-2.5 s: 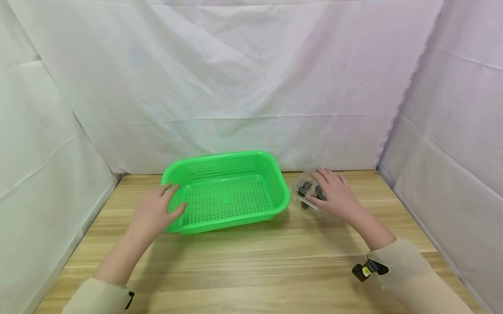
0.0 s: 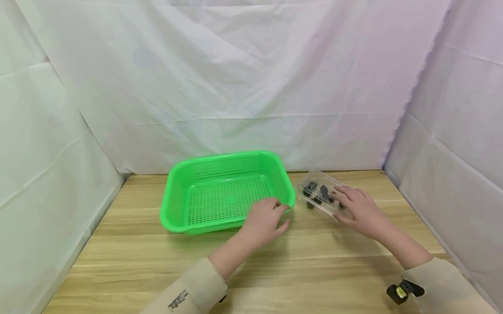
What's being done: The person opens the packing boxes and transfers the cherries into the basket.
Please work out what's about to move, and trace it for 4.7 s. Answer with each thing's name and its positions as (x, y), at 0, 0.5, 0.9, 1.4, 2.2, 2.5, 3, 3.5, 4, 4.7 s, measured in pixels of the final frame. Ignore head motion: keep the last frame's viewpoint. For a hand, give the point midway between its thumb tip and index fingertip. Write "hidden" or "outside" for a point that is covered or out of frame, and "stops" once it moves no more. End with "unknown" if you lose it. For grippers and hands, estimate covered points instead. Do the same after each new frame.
left hand: (290, 216) (313, 222) (324, 230) (323, 224) (322, 223) (320, 221) (321, 225) stops
right hand: (334, 206) (337, 211) (339, 213) (341, 215) (344, 209) (342, 210) (338, 215) (336, 215) (331, 214) (329, 217)

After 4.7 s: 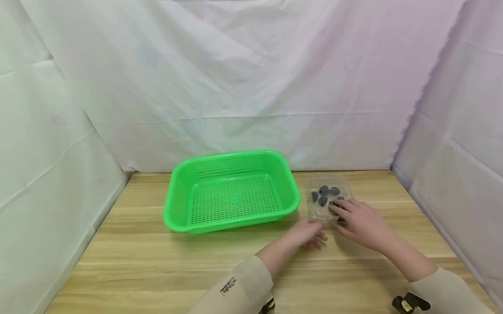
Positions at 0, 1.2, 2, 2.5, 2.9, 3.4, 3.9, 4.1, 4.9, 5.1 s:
left hand: (327, 231) (317, 223) (327, 232) (325, 230) (322, 227) stops
right hand: (335, 218) (340, 227) (334, 227) (328, 228) (326, 226) (324, 225) (322, 225) (323, 224) (334, 220) (342, 218)

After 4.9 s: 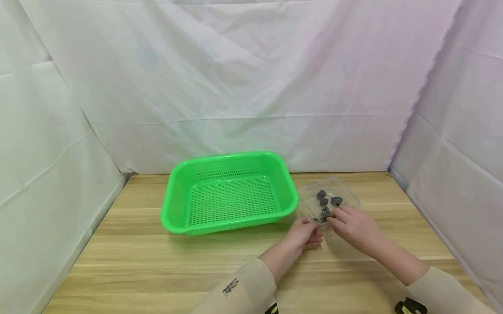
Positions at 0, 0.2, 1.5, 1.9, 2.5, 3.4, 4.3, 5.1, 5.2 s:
left hand: (319, 227) (319, 228) (313, 227) (311, 227) (309, 218) (324, 221) (340, 228) stops
right hand: (332, 222) (340, 219) (365, 219) (364, 220) (365, 224) (359, 225) (349, 227) (343, 230) (342, 230)

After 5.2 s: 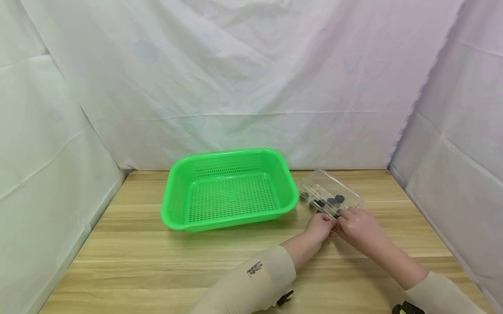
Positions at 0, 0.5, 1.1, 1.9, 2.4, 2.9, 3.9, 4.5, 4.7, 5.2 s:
clear plastic clamshell box of cherries: (331, 195) (330, 195) (329, 195) (326, 195) (325, 195) (326, 196) (325, 193) (324, 190) stops
left hand: (339, 226) (339, 224) (337, 222) (338, 220) (336, 224) (329, 220) (319, 213) (322, 206) (324, 205) (323, 201)
right hand: (342, 227) (341, 227) (339, 227) (339, 223) (345, 222) (352, 217) (360, 201) (360, 191) (360, 189) (357, 182)

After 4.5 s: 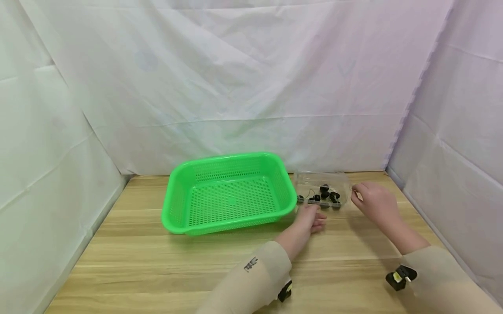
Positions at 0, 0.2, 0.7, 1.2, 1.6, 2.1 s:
right hand: (357, 192) (357, 190) (354, 183) (351, 171) (347, 163) unknown

